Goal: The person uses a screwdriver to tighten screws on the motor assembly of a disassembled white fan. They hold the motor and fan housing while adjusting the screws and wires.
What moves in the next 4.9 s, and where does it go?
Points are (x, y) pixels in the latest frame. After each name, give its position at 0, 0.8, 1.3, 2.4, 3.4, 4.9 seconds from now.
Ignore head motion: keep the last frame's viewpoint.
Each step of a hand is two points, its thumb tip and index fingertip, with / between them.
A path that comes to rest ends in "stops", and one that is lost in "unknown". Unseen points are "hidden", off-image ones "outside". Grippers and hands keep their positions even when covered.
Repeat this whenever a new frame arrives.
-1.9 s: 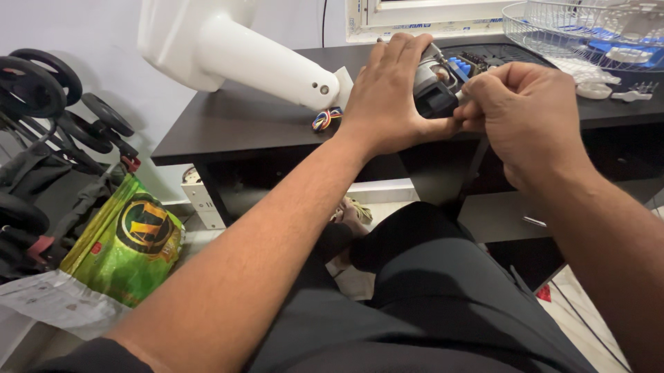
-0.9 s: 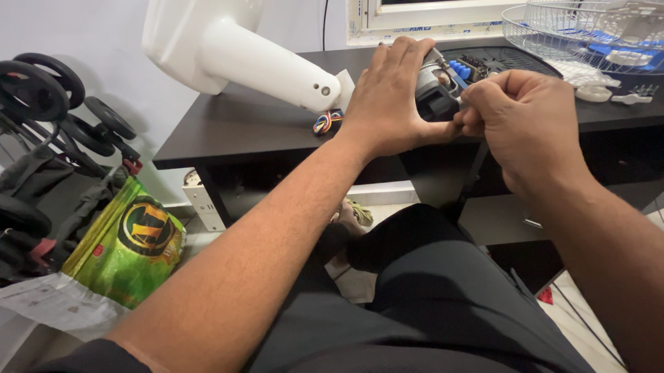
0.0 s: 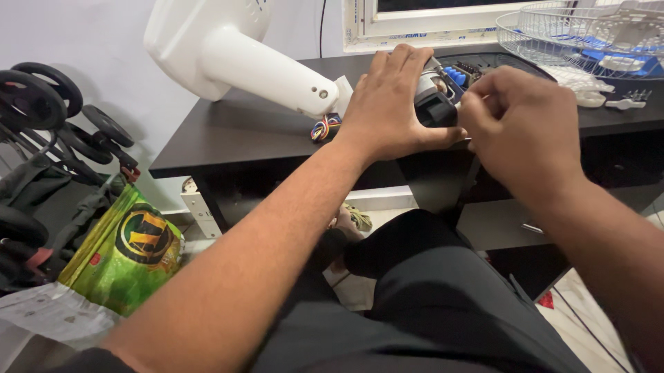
right hand: (465, 96)/(468, 96) (474, 90)/(466, 98) (470, 91)/(467, 98) (463, 81)/(453, 88) (465, 90)/(469, 89) (464, 78)/(474, 78)

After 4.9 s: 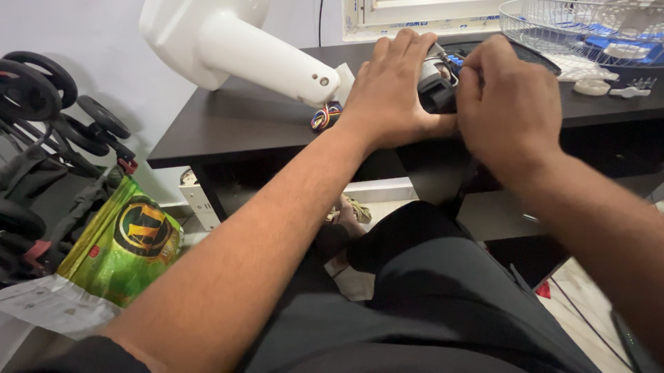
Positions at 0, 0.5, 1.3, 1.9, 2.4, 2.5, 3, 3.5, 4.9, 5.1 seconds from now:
left hand: (462, 126)/(429, 34) (460, 127)/(428, 35) (464, 127)/(426, 33) (463, 127)/(427, 33) (453, 118)/(427, 38) (453, 114)/(426, 40) (454, 117)/(424, 40) (456, 114)/(423, 40) stops
right hand: (464, 68)/(474, 68) (467, 69)/(481, 77) (462, 65)/(459, 76) (464, 68)/(462, 79) (462, 70)/(472, 69) (464, 66)/(477, 66) (466, 62)/(466, 61) (467, 64)/(471, 62) stops

